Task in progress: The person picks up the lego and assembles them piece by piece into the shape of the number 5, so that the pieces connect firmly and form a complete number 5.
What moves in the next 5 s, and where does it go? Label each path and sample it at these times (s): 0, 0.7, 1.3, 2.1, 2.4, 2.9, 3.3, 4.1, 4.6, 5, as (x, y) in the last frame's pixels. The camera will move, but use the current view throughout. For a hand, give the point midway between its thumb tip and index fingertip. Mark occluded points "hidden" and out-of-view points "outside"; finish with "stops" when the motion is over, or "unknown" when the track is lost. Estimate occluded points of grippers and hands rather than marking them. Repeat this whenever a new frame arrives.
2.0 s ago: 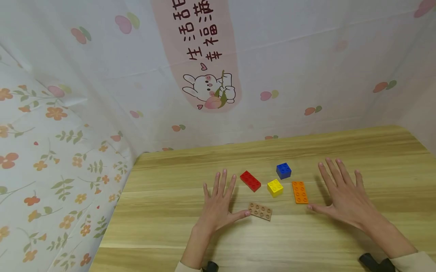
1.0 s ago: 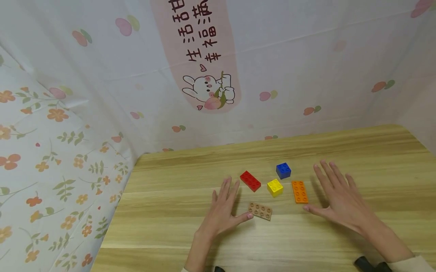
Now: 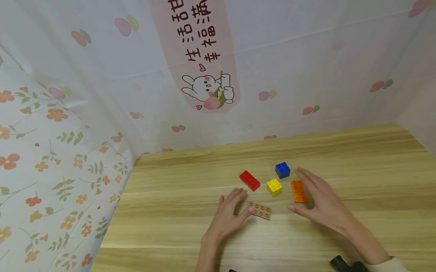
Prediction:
yellow square lego brick: (275, 187) (275, 187) (275, 187) (273, 186) (272, 186) (267, 190) (267, 193) (265, 199) stops
left hand: (252, 200) (252, 204) (257, 208) (260, 208) (260, 208) (260, 207) (260, 207) (260, 203) stops
right hand: (294, 189) (280, 189) (276, 188) (277, 188) (277, 187) (274, 191) (272, 195) (271, 201) stops

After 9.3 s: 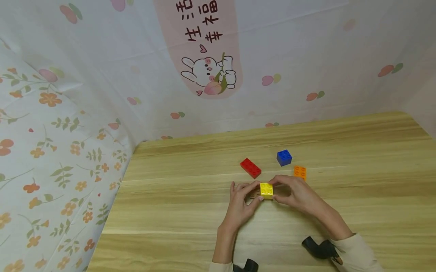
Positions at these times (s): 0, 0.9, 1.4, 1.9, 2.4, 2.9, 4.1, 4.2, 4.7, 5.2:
left hand: (265, 191) (265, 190) (265, 191) (264, 194) (249, 181) (245, 165) (252, 170) (251, 171) (249, 171) (250, 175)

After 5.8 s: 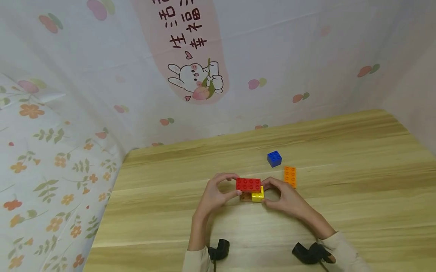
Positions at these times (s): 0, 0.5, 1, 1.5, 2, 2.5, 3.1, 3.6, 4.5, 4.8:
right hand: (262, 195) (266, 185) (265, 189) stops

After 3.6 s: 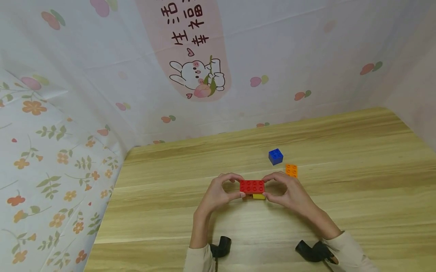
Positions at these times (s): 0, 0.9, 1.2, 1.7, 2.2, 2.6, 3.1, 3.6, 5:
right hand: (266, 189) (266, 190) (266, 190) (266, 189) (267, 189) (267, 189) (267, 189) (268, 189) (280, 157)

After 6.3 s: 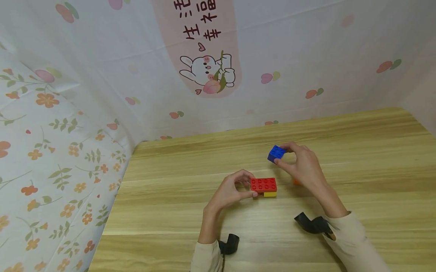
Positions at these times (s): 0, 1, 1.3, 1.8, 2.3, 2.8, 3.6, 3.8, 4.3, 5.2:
blue square lego brick: (276, 154) (266, 167) (263, 172) (260, 176) (258, 178) (257, 179) stops
left hand: (259, 188) (256, 180) (254, 175) (252, 170) (252, 169) (255, 174) (254, 178) stops
right hand: (281, 155) (270, 167) (267, 173) (264, 176) (263, 178) stops

